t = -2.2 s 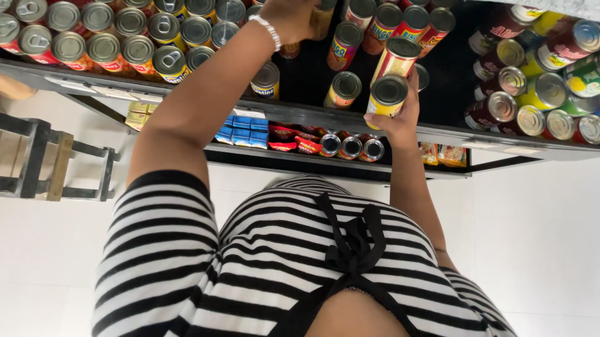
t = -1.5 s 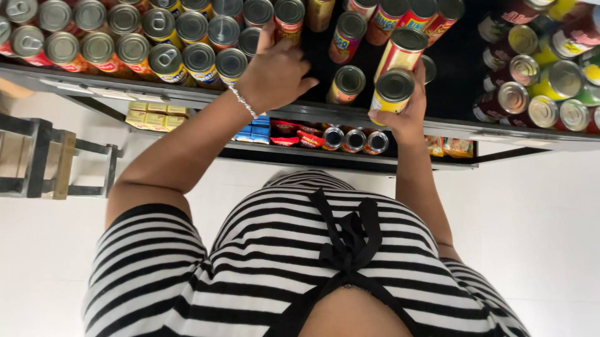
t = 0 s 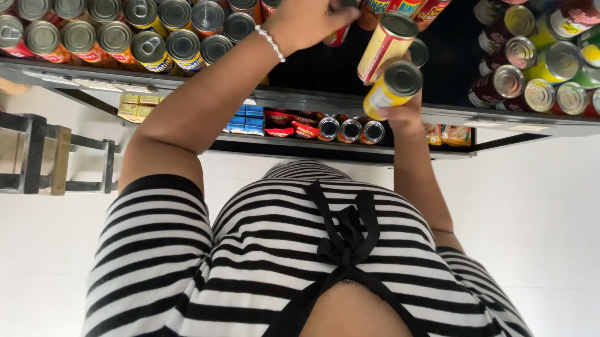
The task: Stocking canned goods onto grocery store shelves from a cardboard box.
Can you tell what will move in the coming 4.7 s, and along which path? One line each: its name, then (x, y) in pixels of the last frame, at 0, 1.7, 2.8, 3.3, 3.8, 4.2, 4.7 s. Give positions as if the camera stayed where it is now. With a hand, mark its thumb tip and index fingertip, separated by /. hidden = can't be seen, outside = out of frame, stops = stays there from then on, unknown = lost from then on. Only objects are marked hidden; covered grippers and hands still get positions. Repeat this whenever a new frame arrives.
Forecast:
yellow Vienna sausage can: (393, 90) (466, 108) (468, 9) hidden hidden hidden hidden
cream and red labelled can: (386, 47) hidden (453, 30) stops
pink and purple Bingo can: (338, 28) (352, 20) (352, 20) (352, 20) (344, 16) (365, 22) (374, 25)
orange and red labelled can: (416, 54) (416, 54) (379, 65) (370, 65) (370, 65) (369, 68) (365, 65)
right hand: (384, 112)/(384, 69) (473, 116)/(466, 91) (465, 11)/outside outside (455, 4)/outside (367, 87)/(372, 45) (362, 91)/(367, 52)

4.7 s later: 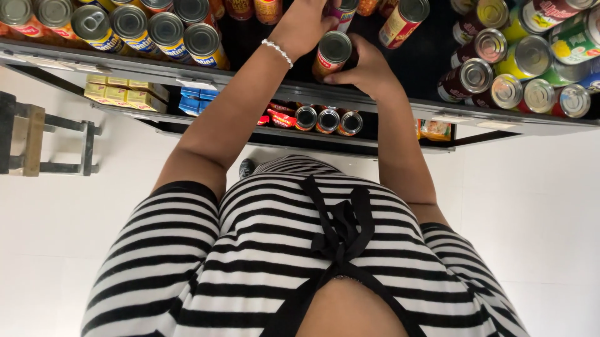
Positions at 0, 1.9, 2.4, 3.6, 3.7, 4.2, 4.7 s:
pink and purple Bingo can: (342, 13) (345, 18) (345, 18) outside outside (337, 9) (336, 37)
orange and red labelled can: (331, 55) (266, 44) stops
right hand: (328, 82)/(334, 41) (333, 72)/(331, 61) outside outside outside unknown

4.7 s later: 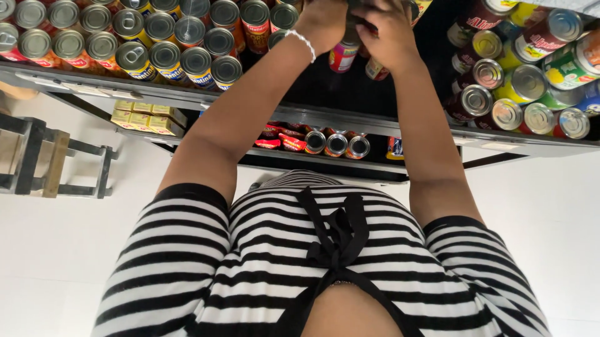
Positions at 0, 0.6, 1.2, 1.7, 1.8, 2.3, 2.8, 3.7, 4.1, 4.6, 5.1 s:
pink and purple Bingo can: (343, 54) (343, 54) (343, 54) (343, 54) (343, 54) (343, 54) (343, 54) (356, 57) (350, 57) (352, 67) (332, 58)
left hand: (340, 16)/(341, 5) (321, 8)/outside (343, 21)/outside (345, 29)/(356, 7) (347, 27)/(359, 5) (364, 2)/outside (371, 17)/outside (358, 65)/(366, 41) (343, 81)/(354, 57) (344, 77)/(342, 62) (330, 73)/(332, 41)
right hand: (363, 29)/(358, 13) (368, 38)/(365, 32) (366, 41)/(362, 28) (369, 39)/(385, 9) (368, 41)/(386, 3) (357, 54)/(381, 12) (361, 46)/(377, 9) (403, 42)/(404, 38) (404, 72)/(399, 59) (370, 87)/(374, 78) (371, 86)/(373, 75)

